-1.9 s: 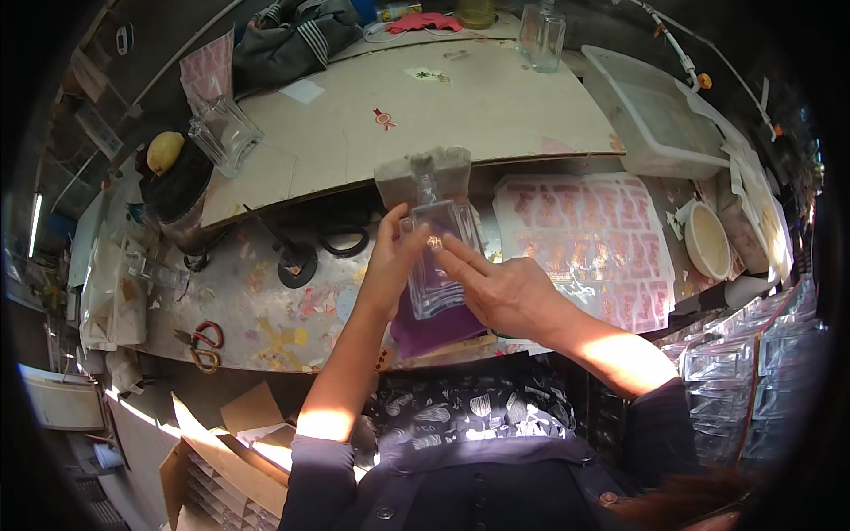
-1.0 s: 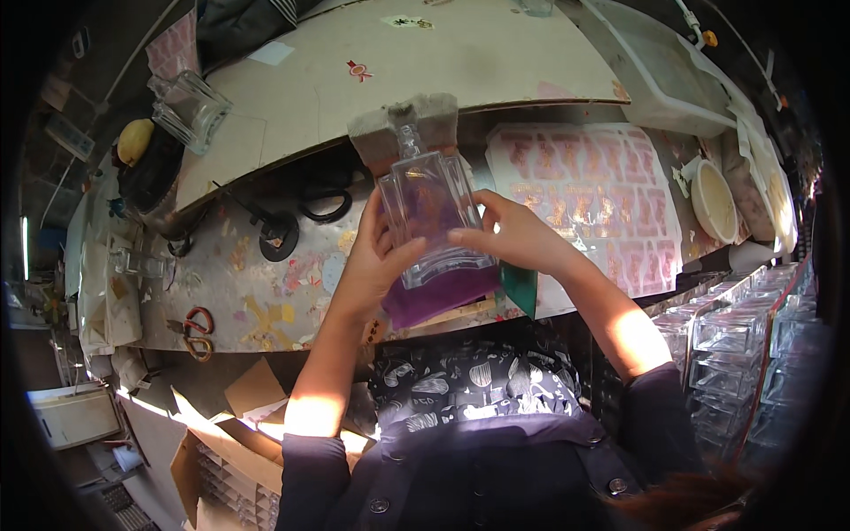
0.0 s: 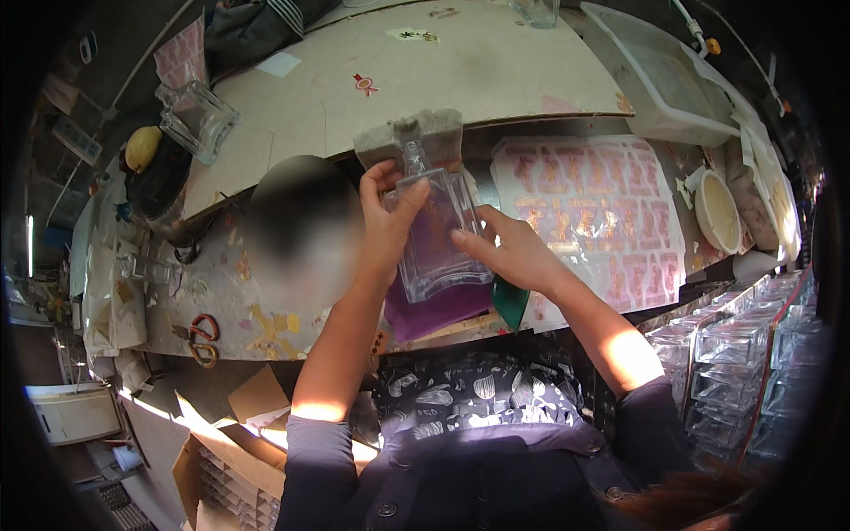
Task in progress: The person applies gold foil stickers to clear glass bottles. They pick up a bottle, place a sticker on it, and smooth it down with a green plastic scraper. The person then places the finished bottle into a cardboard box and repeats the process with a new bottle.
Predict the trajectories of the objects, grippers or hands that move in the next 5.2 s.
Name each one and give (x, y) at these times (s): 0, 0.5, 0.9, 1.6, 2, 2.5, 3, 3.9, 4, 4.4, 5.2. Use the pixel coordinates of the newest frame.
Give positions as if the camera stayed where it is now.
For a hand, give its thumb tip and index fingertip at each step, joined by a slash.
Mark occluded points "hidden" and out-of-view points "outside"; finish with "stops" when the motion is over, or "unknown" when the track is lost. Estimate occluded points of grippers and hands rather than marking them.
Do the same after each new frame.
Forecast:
green plastic scraper: (510, 301) (521, 309) (531, 304) (523, 310) (525, 308) (519, 313) (515, 313) (522, 236) (517, 225) (438, 195) (458, 318)
left hand: (419, 182)/(394, 164) (424, 265)/(385, 204) (424, 270)/(391, 212) (404, 254)/(391, 214) (422, 268)/(388, 214) (420, 263)/(390, 210) (427, 224)/(391, 184) (428, 265)/(393, 209) (427, 268)/(394, 210) (435, 270)/(397, 212) (362, 237)/(397, 217)
right hand: (457, 240)/(475, 219) (467, 254)/(475, 228) (488, 231)/(472, 236) (468, 252)/(477, 232) (479, 238)/(473, 230) (466, 257)/(479, 228) (462, 257)/(481, 229) (539, 196)/(514, 211) (525, 218)/(515, 201) (454, 200)/(440, 168) (479, 325)/(454, 310)

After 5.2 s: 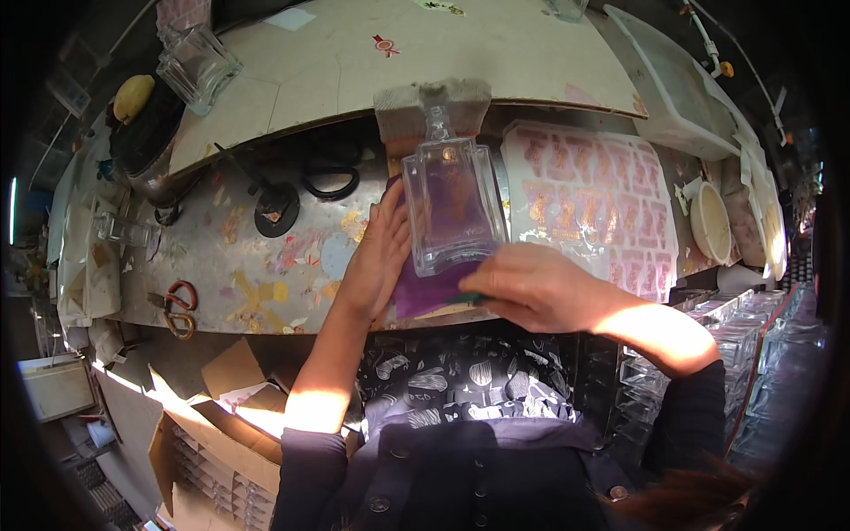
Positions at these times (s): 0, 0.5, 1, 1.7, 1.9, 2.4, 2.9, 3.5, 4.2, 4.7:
clear glass bottle: (450, 202) (453, 203) (468, 242) outside (550, 2) outside stops
clear glass bottle: (199, 69) (199, 69) (199, 69) (199, 69) (206, 72) (153, 59) (411, 187) (445, 196) (456, 188) (449, 193)
green plastic scraper: (471, 296) (460, 303) (550, 273) outside outside (604, 315) (617, 325) (631, 336) (617, 304) (507, 269)
gold foil sticker: hidden hidden hidden hidden hidden hidden hidden (618, 292) (588, 250) (442, 193)
left hand: (371, 202)/(405, 186) (380, 174)/(412, 168) (442, 261)/(440, 190) (190, 88)/(153, 91) (200, 73)/(191, 68) (131, 80)/(130, 64) (371, 170)/(375, 150) (416, 174)/(416, 170) (413, 140)/(442, 160) (427, 168)/(421, 156)
right hand: (491, 305)/(470, 287) (493, 306)/(474, 294) (483, 238)/(475, 192) outside outside (618, 273)/(618, 255) (613, 311)/(611, 296) (629, 290)/(623, 295) (607, 240)/(590, 246) (468, 213)/(466, 199)

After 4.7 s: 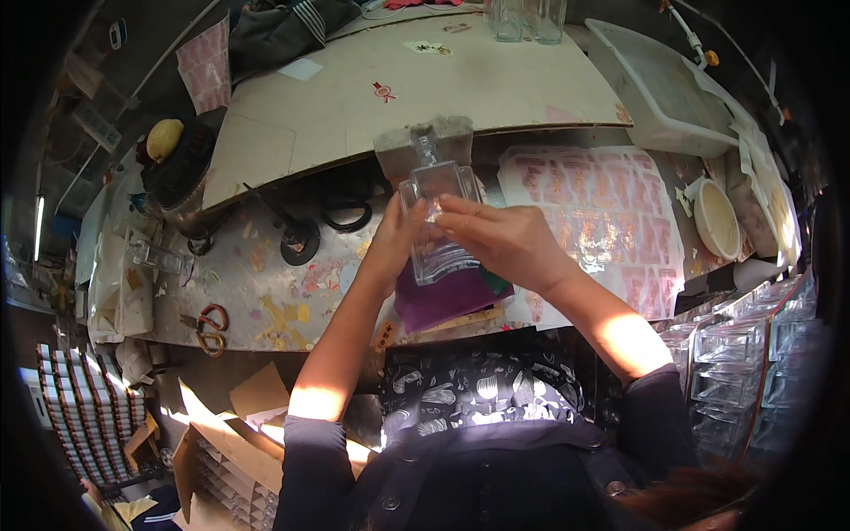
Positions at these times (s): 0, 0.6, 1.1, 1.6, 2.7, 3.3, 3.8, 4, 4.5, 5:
green plastic scraper: (495, 281) (503, 298) (523, 287) (512, 286) (506, 237) (529, 278) (527, 293) (525, 297) (521, 298) (525, 262)
gold foil sticker: (433, 219) (439, 212) (441, 209) (442, 211) (442, 209) (445, 209) (443, 207) stops
left hand: (421, 199)/(420, 188) (432, 182)/(405, 167) (435, 255)/(397, 193) (436, 170)/(407, 156) (436, 210)/(405, 172) (434, 237)/(405, 194) (404, 230)/(402, 198) (427, 246)/(404, 201) (437, 240)/(408, 193) (408, 218)/(407, 198)
right hand: (457, 235)/(453, 222) (470, 238)/(479, 218) (465, 245)/(474, 219) (462, 225)/(483, 213) (440, 177)/(465, 171) (466, 215)/(477, 223) (476, 230)/(475, 229) (474, 232)/(477, 230) (474, 230)/(476, 232) (522, 191)/(491, 228)

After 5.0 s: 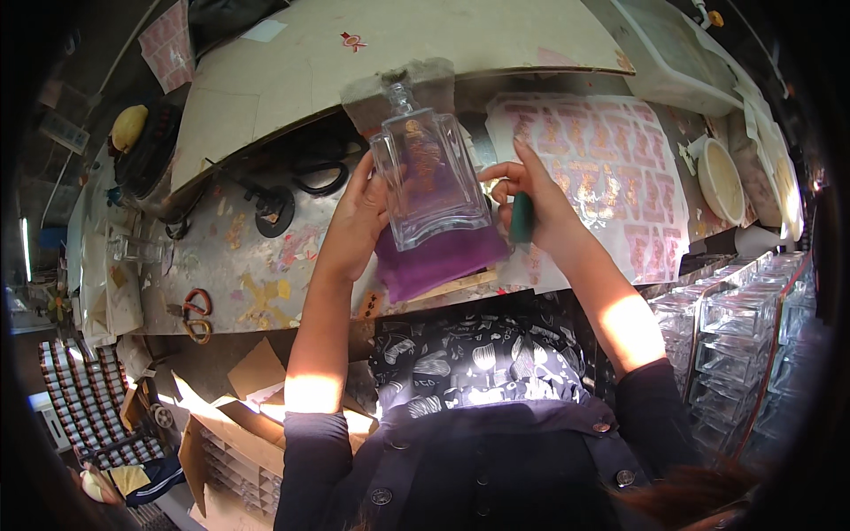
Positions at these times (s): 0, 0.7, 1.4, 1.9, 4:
green plastic scraper: (521, 219) (500, 240) (436, 64) (427, 78) hidden
left hand: (386, 175)/(386, 153) (414, 140)/(379, 123) (430, 210)/(390, 152) (358, 174)/(388, 158) (213, 413)/(206, 414)
right hand: (515, 141)/(482, 182) (452, 199)/(472, 186) (444, 73)/(433, 55) (441, 87)/(433, 69) (509, 11)/(500, 2)

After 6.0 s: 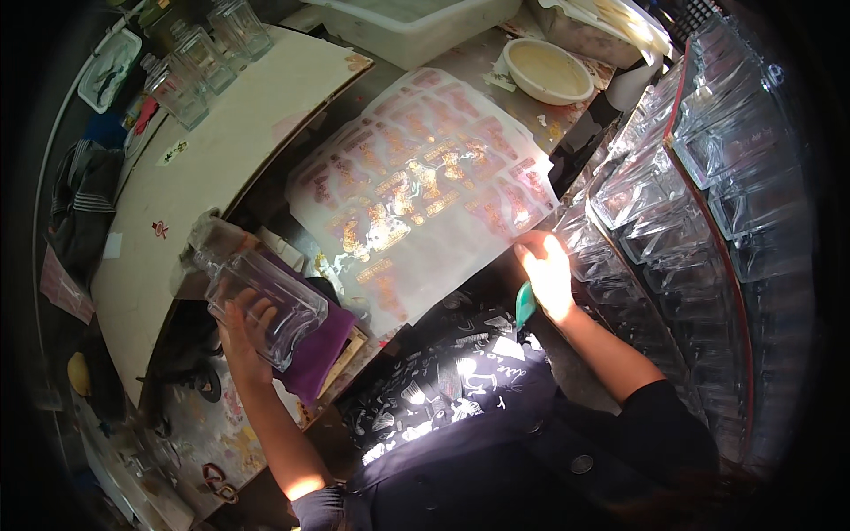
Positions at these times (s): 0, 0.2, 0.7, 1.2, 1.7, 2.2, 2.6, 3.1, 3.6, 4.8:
clear glass bottle: (266, 303) (264, 300) (270, 297) (275, 292) (278, 293) (288, 292) (260, 285) (267, 291) (260, 295) (253, 293)
green plastic scraper: (525, 304) (505, 273) (536, 276) (406, 321) (298, 264) (360, 250) (350, 274) (287, 259) (357, 305) (349, 308)
gold foil sticker: hidden (488, 215) (513, 241) (308, 322) (243, 313) (261, 269) (263, 298) (240, 304) (253, 291) (238, 281)
left hand: (224, 301)/(229, 279) (223, 301)/(227, 280) (230, 299)/(233, 277) (227, 301)/(233, 273) (231, 306)/(247, 282) (232, 302)/(265, 283) (222, 296)/(223, 274) (227, 304)/(228, 276) (252, 318)/(230, 286) (264, 330)/(229, 300)
right hand: (514, 246)/(517, 236) (498, 228)/(493, 233) (525, 229)/(531, 227) (327, 308)/(315, 302) (235, 297)/(240, 288) (270, 246)/(265, 235) (267, 287)/(265, 274) (233, 282)/(223, 279) (274, 300)/(282, 267) (275, 300)/(271, 283)

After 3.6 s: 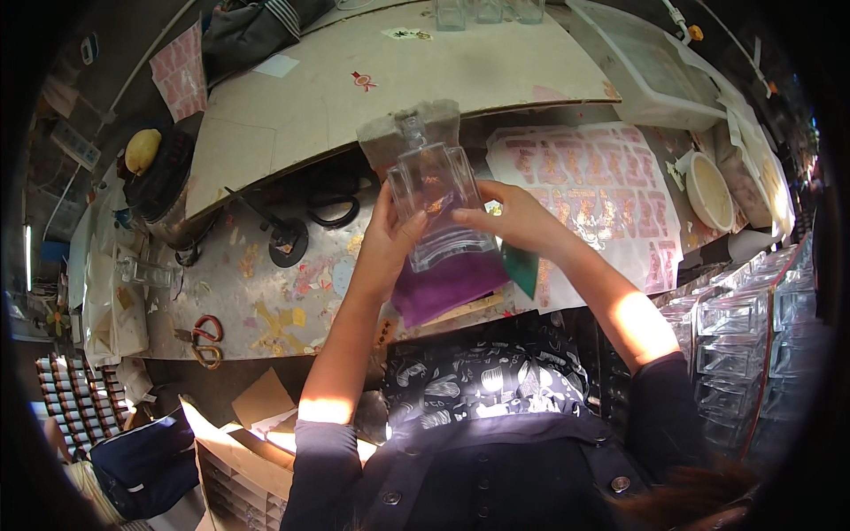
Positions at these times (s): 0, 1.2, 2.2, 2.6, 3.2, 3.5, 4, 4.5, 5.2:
gold foil sticker: (434, 195) (429, 177) stops
left hand: (428, 215)/(404, 177) (427, 234)/(390, 187) (422, 227)/(392, 189) (429, 204)/(393, 171) (437, 234)/(394, 179) (435, 221)/(394, 175) (432, 221)/(395, 178) (443, 229)/(399, 175) (419, 203)/(399, 172)

